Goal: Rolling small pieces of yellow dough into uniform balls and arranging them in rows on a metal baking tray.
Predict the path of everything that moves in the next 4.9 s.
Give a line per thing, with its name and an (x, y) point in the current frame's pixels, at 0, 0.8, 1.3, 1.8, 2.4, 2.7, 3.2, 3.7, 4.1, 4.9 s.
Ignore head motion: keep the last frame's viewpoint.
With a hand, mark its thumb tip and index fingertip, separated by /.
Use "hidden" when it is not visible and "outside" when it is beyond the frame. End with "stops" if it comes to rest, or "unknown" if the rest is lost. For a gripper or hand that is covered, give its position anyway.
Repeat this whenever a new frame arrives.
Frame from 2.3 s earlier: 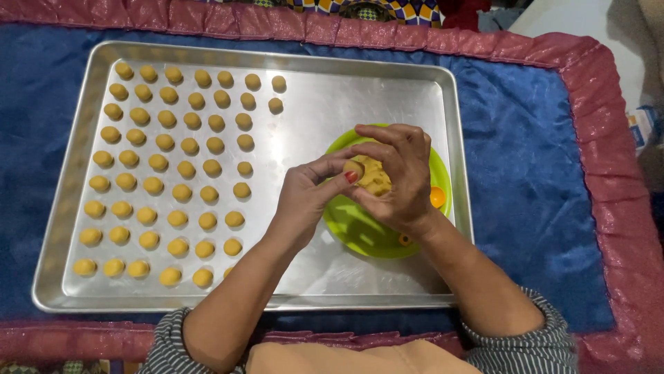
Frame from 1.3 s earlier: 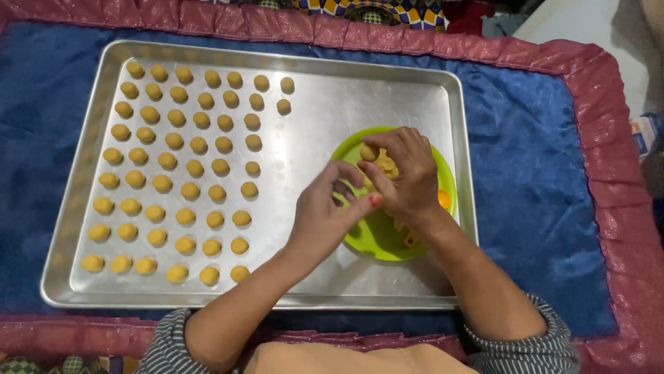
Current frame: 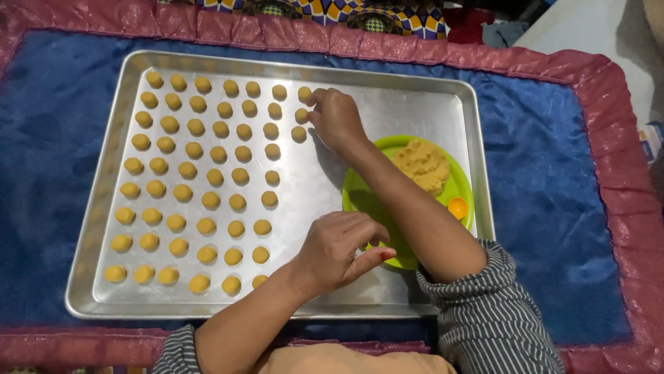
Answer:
small yellow dough ball: hidden hidden hidden hidden hidden (429, 199) (410, 200) (388, 202) (366, 203) hidden
left hand: (392, 251)/(388, 243) (391, 247)/(385, 241) (390, 241)/(384, 239) (381, 227)/(373, 228) (377, 232)/(373, 225) (374, 231)/(371, 222) (374, 225)/(372, 217) (355, 183)/(352, 158) (355, 150)/(400, 151) (353, 179)/(410, 152)
right hand: (313, 115)/(310, 104) (315, 106)/(303, 101) (306, 119)/(302, 104) (367, 137)/(365, 134) (407, 208)/(419, 206) (432, 203)/(430, 190) (412, 185)/(403, 170) (393, 176)/(392, 171) (386, 199)/(371, 184) (352, 336)/(317, 246)

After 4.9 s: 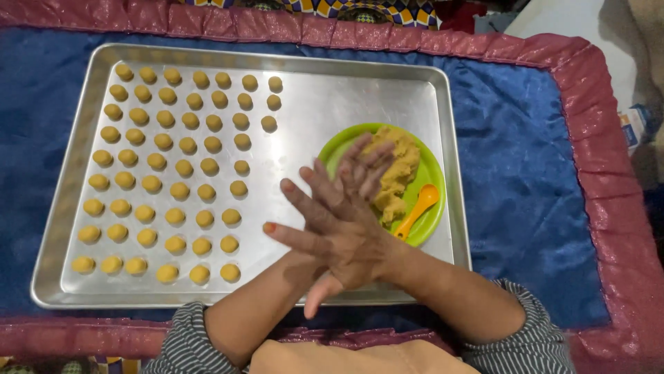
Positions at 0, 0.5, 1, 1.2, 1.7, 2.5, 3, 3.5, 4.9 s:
small yellow dough ball: hidden hidden hidden hidden hidden hidden (325, 187) (342, 166) (322, 156)
left hand: (311, 164)/(367, 135) (325, 170)/(371, 138) (283, 148)/(350, 129) (346, 198)/(362, 144) (286, 149)/(360, 130) (316, 177)/(357, 145) (279, 136)/(344, 128) (338, 161)/(347, 162) (308, 156)/(326, 147)
right hand: (307, 320)/(268, 229) (335, 244)/(325, 147) (310, 286)/(285, 196) (325, 247)/(307, 155) (316, 259)/(301, 171) (307, 297)/(273, 214) (322, 191)/(316, 170) (325, 186)/(345, 156) (350, 158)/(348, 157)

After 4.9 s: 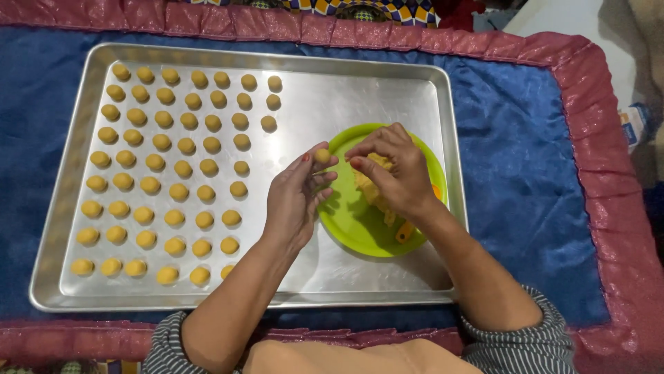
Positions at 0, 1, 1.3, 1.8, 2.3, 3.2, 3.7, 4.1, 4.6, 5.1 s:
small yellow dough ball: (322, 156) (339, 165) (341, 166) hidden hidden hidden hidden hidden hidden hidden
left hand: (307, 157)/(325, 147) (336, 161)/(345, 153) (338, 162)/(347, 158) (298, 153)/(345, 146) (329, 167)/(347, 150) (330, 175)/(378, 158) (323, 169)/(368, 160) (340, 188)/(393, 178) (329, 180)/(383, 171) (297, 157)/(370, 145)
right hand: (349, 159)/(347, 157) (343, 166)/(338, 143) (342, 170)/(334, 155) (318, 202)/(311, 186) (327, 194)/(312, 175) (301, 343)/(254, 270) (320, 307)/(285, 217) (311, 313)/(277, 224) (326, 294)/(284, 207) (315, 270)/(296, 179)

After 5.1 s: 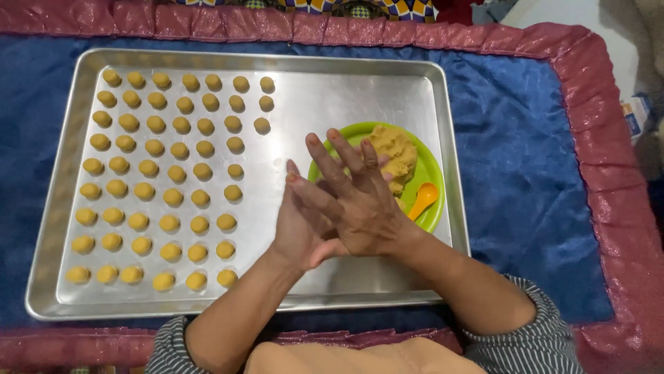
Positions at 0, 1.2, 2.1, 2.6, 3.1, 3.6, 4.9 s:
small yellow dough ball: hidden hidden (311, 174) (325, 170) (325, 170) (331, 172) (330, 172)
left hand: (289, 158)/(362, 144) (299, 259)/(282, 175) (291, 151)/(324, 140) (336, 168)/(347, 170) (335, 169)/(343, 172) (344, 171)/(351, 170) (338, 167)/(344, 165)
right hand: (308, 271)/(287, 180) (299, 289)/(263, 207) (317, 191)/(324, 169) (330, 172)/(334, 160) (324, 179)/(329, 154) (331, 167)/(335, 156) (326, 174)/(332, 157)

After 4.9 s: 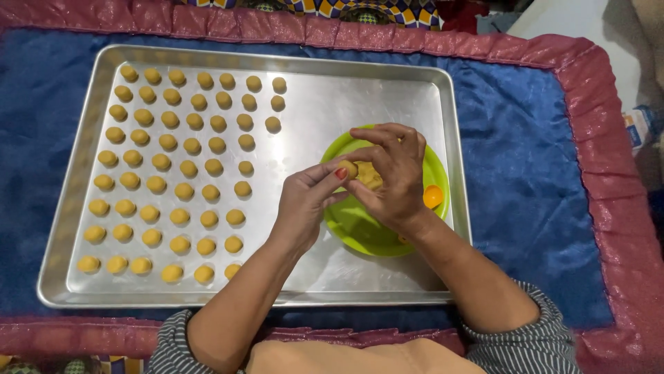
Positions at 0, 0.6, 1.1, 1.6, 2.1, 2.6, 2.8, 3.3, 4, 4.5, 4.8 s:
small yellow dough ball: (347, 169) (338, 168) (279, 152) (263, 150) (273, 147) stops
left hand: (349, 167)/(354, 166) (342, 163)/(347, 160) (224, 143)/(206, 124) (233, 141)/(224, 127) (280, 152)/(275, 137) (349, 174)/(349, 153) (346, 177)/(341, 160) (354, 179)/(345, 165) (359, 179)/(349, 167) (354, 180)/(347, 165) (353, 178)/(347, 165)
right hand: (336, 175)/(343, 158) (336, 174)/(337, 157) (288, 160)/(281, 144) (262, 152)/(273, 140) (388, 145)/(384, 142) (380, 204)/(368, 187) (377, 198)/(367, 184) (376, 198)/(375, 193) (362, 177)/(374, 175) (384, 160)/(387, 152) (382, 168)/(374, 160)

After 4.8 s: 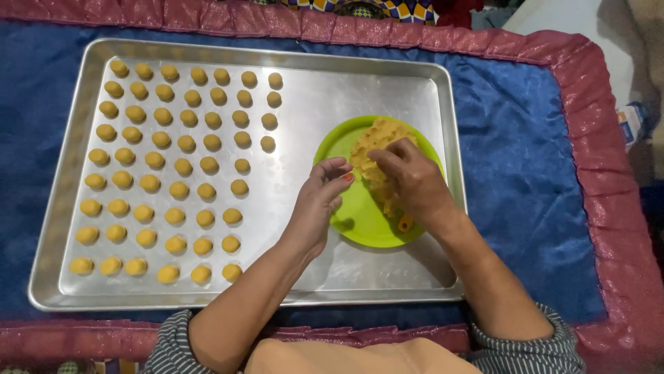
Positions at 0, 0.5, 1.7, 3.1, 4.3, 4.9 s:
small piece of yellow dough: hidden hidden (358, 177) (361, 178) (346, 182) (349, 188)
left hand: (353, 175)/(346, 162) (355, 176)/(347, 162) (352, 174)/(359, 160) (357, 178)/(360, 163) (344, 174)/(356, 166) (343, 179)/(351, 151)
right hand: (381, 164)/(373, 156) (377, 169)/(379, 173) (360, 178)/(362, 165) (362, 181)/(361, 171) (388, 163)/(389, 163) (356, 186)/(355, 164)

